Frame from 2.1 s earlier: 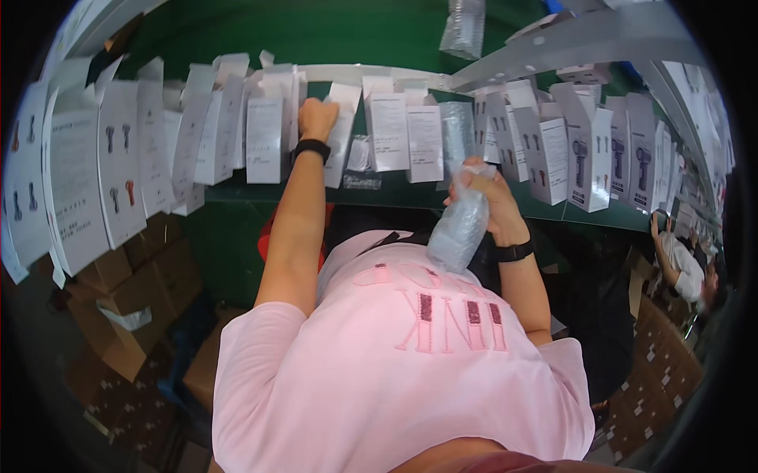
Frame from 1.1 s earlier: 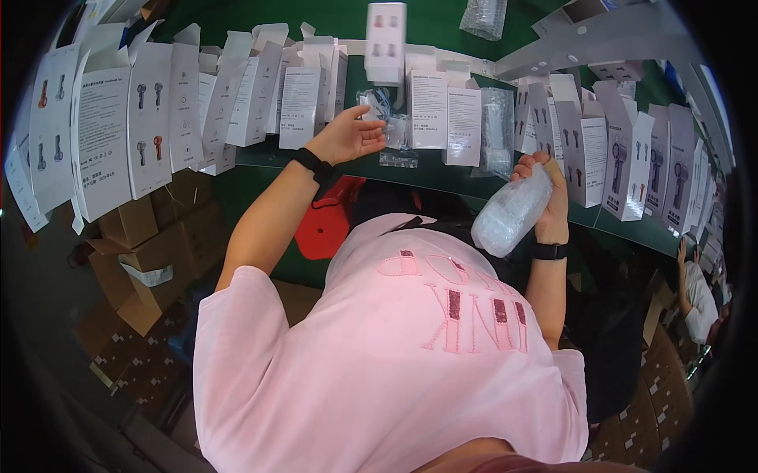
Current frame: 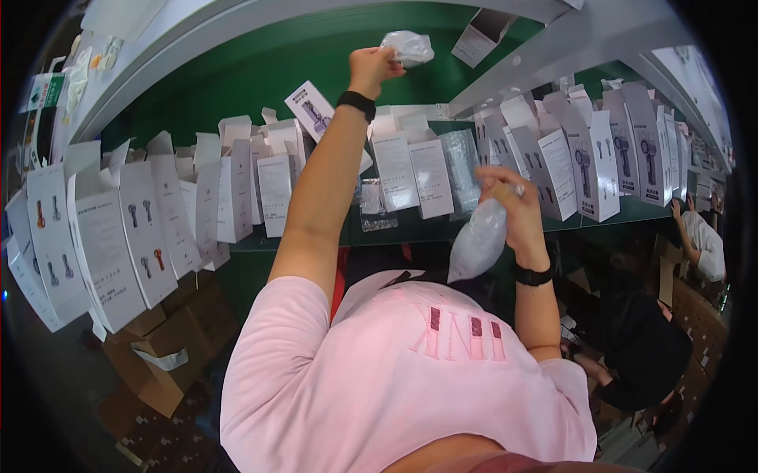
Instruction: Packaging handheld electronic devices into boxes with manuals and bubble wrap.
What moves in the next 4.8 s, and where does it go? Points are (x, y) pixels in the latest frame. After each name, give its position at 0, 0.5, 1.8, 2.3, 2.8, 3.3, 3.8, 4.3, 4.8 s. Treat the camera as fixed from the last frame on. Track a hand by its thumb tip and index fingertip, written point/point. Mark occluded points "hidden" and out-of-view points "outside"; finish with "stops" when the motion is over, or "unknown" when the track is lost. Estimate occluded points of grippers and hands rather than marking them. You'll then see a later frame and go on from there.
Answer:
bubble-wrapped handheld fan: (477, 240) (467, 230) (503, 305) (487, 265) (402, 244) (333, 281) (357, 266) (389, 247) hidden
bubble-wrapped handheld fan: (407, 48) (441, 180) hidden hidden hidden (459, 146) stops
white fan retail box: (311, 111) (311, 111) (420, 262) (431, 277) (405, 272) (334, 287) (369, 282) (384, 266) (412, 263)
small clear accessory packet: (343, 180) (343, 180) (343, 180) (343, 180) (343, 180) (347, 185) (327, 276) hidden hidden
left hand: (397, 51)/(398, 56) (434, 210)/(434, 187) (399, 205)/(433, 205) (423, 216)/(439, 221) (377, 209)/(404, 197) (283, 262)/(338, 236) (325, 218)/(356, 203) (360, 245)/(389, 207) (395, 199)/(402, 172)
right hand: (487, 183)/(486, 168) (440, 203)/(439, 171) (544, 346)/(550, 287) (605, 221)/(558, 254) (420, 233)/(396, 227) (348, 176)/(339, 168) (340, 258)/(328, 252) (407, 257)/(372, 193) (430, 224)/(417, 191)

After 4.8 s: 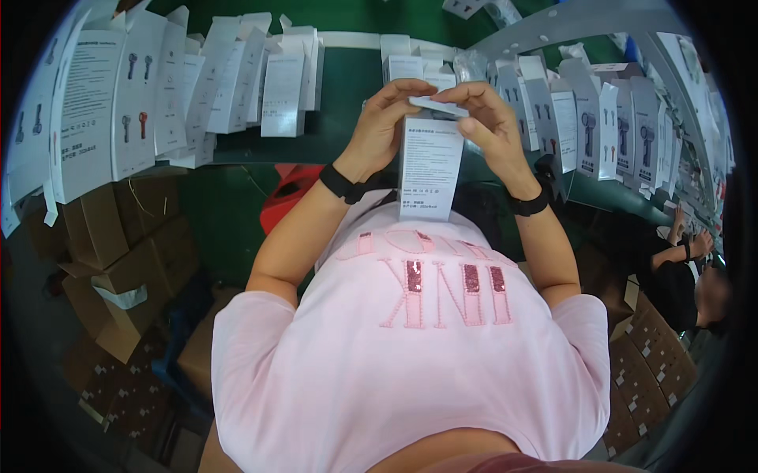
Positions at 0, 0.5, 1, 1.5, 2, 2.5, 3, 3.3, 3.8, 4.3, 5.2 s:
white fan retail box: (430, 163) (441, 164) (466, 168) (467, 178) (449, 174) (549, 238) (553, 285) (553, 285) (553, 285) hidden hidden
white fan retail box: outside outside outside outside outside outside outside outside outside (625, 143) hidden
white fan retail box: (464, 6) (464, 6) (464, 6) (464, 6) (464, 6) (464, 6) (464, 6) outside outside (633, 148) (617, 120)
left hand: (416, 105)/(426, 84) (442, 153)/(449, 101) (466, 158)/(483, 106) (468, 168)/(489, 128) (452, 150)/(460, 130) outside outside outside (349, 51)/(349, 38) (624, 144)/(611, 136) outside
right hand: (456, 125)/(446, 94) (469, 121)/(453, 107) (508, 136)/(497, 122) (513, 155)/(502, 142) (479, 171)/(485, 130) (564, 237)/(581, 237) (594, 220)/(607, 235) (424, 35)/(455, 9) (412, 72)/(448, 14) (635, 149)/(662, 146) (583, 151)/(596, 133)

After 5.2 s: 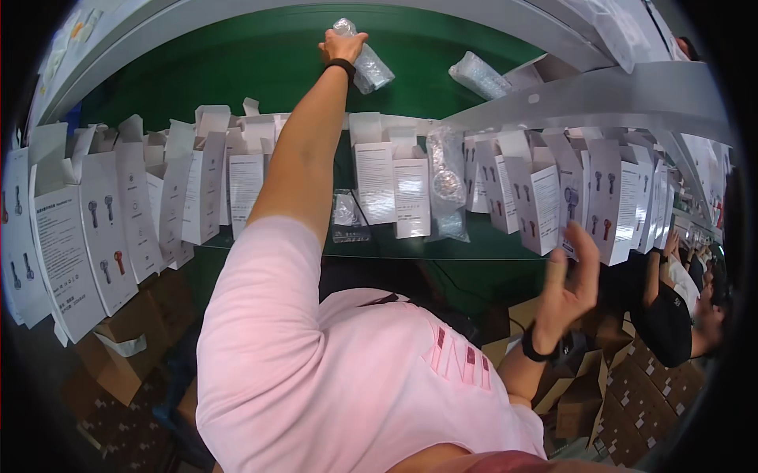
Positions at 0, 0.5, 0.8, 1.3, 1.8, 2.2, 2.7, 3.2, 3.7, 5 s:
bubble-wrapped handheld fan: (447, 180) (447, 180) (447, 180) (447, 180) (444, 163) (453, 171) (426, 199) (401, 200) (422, 199) outside
bubble-wrapped handheld fan: (362, 59) (358, 171) (318, 188) (358, 235) (325, 242) (327, 243) (302, 258) (269, 257) (279, 242) outside
bubble-wrapped handheld fan: (480, 76) (480, 76) (480, 76) (480, 76) (480, 76) (480, 76) (480, 76) (480, 76) (480, 76) (320, 46)
left hand: (365, 38)/(336, 32) (307, 135)/(333, 118) (252, 148)/(280, 123) (363, 260)/(357, 196) (329, 247)/(337, 221) (324, 236)/(360, 218) (296, 278)/(349, 209) (285, 286)/(312, 191) (309, 272)/(317, 192) (317, 56)/(296, 51)
right hand: (559, 249)/(577, 226) (398, 189)/(415, 137) (388, 216)/(395, 157) (386, 225)/(383, 191) (433, 196)/(467, 167) (460, 208)/(475, 176) (474, 230)/(460, 224) (458, 223)/(463, 238) (466, 229)/(437, 215) outside

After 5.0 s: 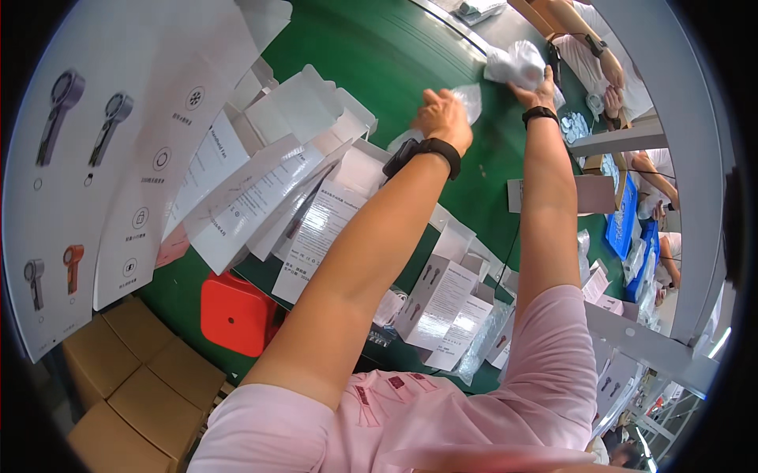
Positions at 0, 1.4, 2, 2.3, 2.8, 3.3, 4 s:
bubble-wrapped handheld fan: (450, 116) (561, 306) (545, 304) (520, 271) (502, 232) (538, 90) hidden
white fan retail box: (563, 195) (563, 195) (563, 195) (563, 195) (563, 195) (563, 195) (458, 94)
left hand: (452, 128)/(435, 104) (502, 255)/(542, 270) (489, 260)/(527, 270) (491, 272)/(523, 276) (486, 267)/(517, 278) (483, 258)/(446, 199) (454, 129)/(423, 90)
right hand: (548, 66)/(526, 59) (552, 288)/(576, 289) (518, 282)/(550, 260) (473, 266)/(511, 215) (476, 245)/(494, 187) (585, 117)/(591, 111) (540, 120)/(549, 125)

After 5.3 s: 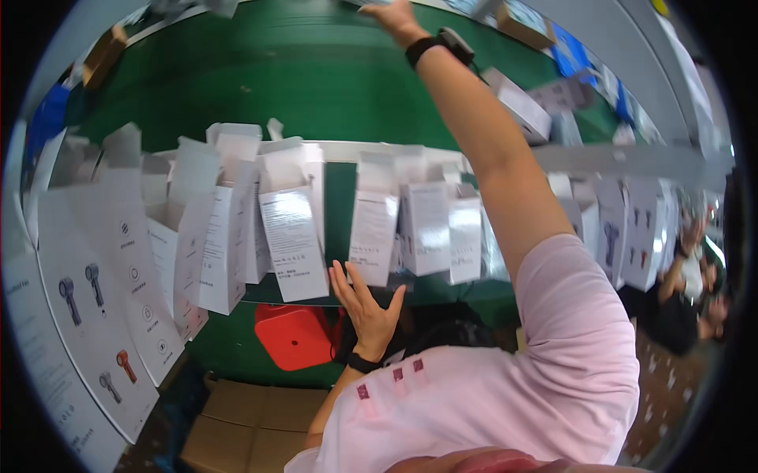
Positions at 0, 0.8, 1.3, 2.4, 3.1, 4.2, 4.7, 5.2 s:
white fan retail box: (518, 106) (477, 115) (492, 80) (457, 233) stops
white fan retail box: (561, 95) (561, 95) (561, 95) (492, 67) (499, 230) (507, 237) stops
bubble-wrapped handheld fan: hidden (338, 96) hidden (380, 253) (394, 233) (411, 243) stops
bubble-wrapped handheld fan: hidden hidden hidden hidden (554, 124) (492, 85) (611, 355) (586, 379)
left hand: (406, 287)/(359, 258) (426, 125)/(344, 103) (400, 68)/(353, 42) (398, 288)/(390, 238) (398, 286)/(375, 232) (466, 90)/(476, 71) (516, 342)/(522, 296) (486, 353)/(485, 333)
right hand: (382, 5)/outside (473, 99)/(482, 91) (477, 76)/(507, 47) (521, 57)/(534, 52) (497, 200)/(505, 183) (546, 335)/(553, 318) (601, 349)/(643, 335) (568, 372)/(617, 368)

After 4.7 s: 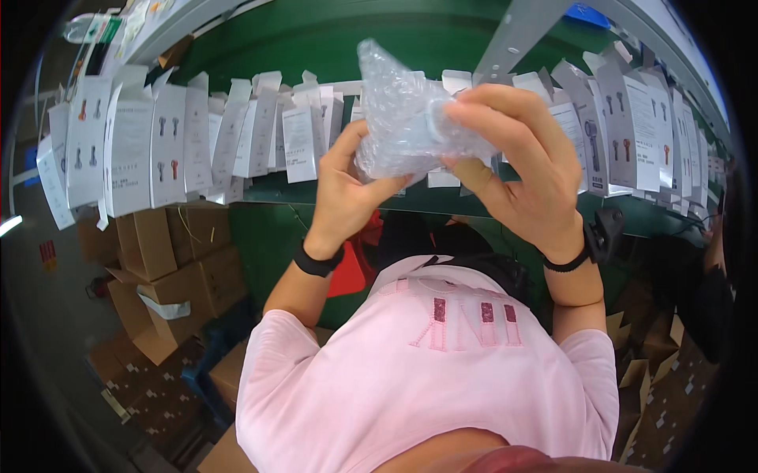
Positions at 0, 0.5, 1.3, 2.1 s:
bubble-wrapped handheld fan: (415, 122) (358, 124) outside (366, 43)
left hand: (408, 176)/(392, 127) (371, 176)/(341, 138) (310, 253)/(318, 211) (281, 233)/(327, 186)
right hand: (463, 155)/(473, 106) (399, 159)/(380, 108) outside (365, 24)/(367, 29)

